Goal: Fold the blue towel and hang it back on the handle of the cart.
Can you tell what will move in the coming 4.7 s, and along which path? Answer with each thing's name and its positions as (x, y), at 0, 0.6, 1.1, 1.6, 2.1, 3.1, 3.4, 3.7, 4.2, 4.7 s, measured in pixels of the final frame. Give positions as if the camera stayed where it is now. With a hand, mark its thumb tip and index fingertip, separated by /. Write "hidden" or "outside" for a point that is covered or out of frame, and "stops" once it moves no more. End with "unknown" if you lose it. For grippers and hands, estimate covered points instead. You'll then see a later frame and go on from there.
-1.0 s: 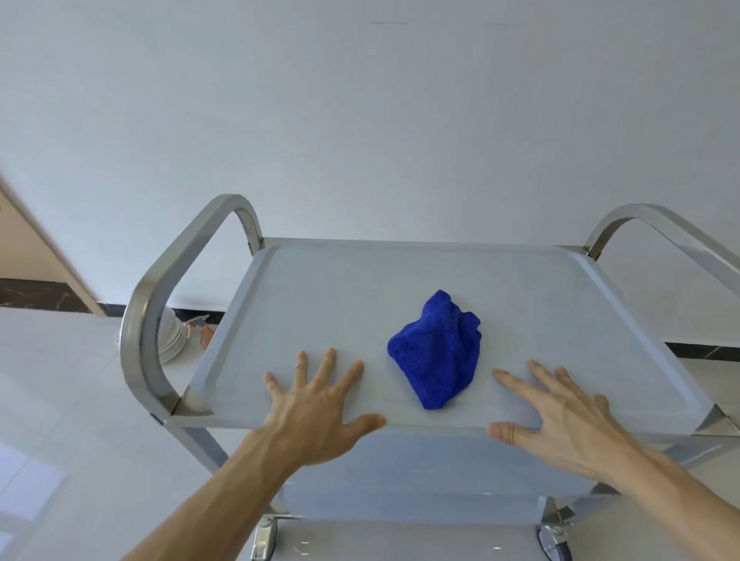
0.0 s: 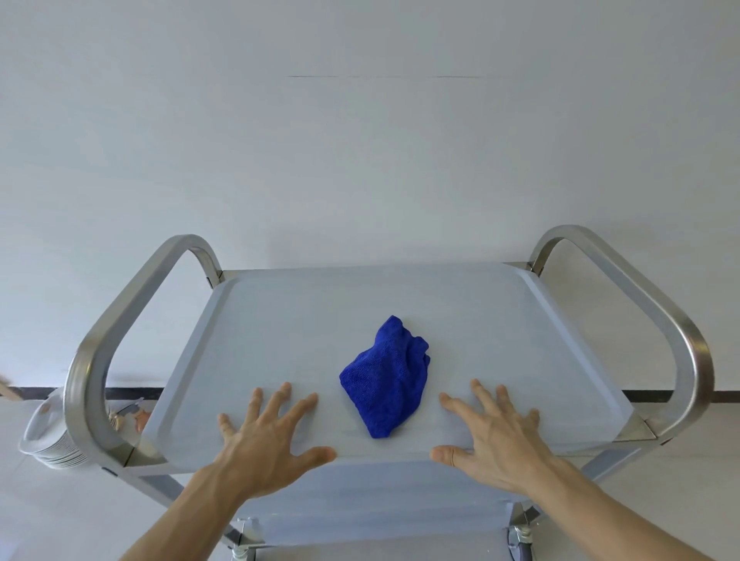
blue towel: (387, 377) (387, 377) (387, 377) (402, 406) (368, 372) (337, 354) (314, 318) (303, 315) (306, 329) (253, 283)
grey utility cart with metal handles: (384, 359) (383, 331) (373, 325) stops
left hand: (333, 451)/(314, 393) (323, 412)/(308, 367) (337, 381)/(321, 363) (368, 315)/(369, 326) (327, 230)/(333, 244) (270, 192)/(281, 208) (226, 162)/(239, 171) (210, 161)/(226, 177) (127, 180)/(153, 182) (33, 126)/(49, 126)
right hand: (431, 448)/(442, 393) (416, 420)/(430, 375) (416, 422)/(433, 377) (387, 371)/(408, 321) (372, 237)/(360, 242) (267, 194)/(282, 184) (227, 212)/(261, 158) (263, 181)/(245, 160) (327, 168)/(310, 166) (246, 149)/(231, 147)

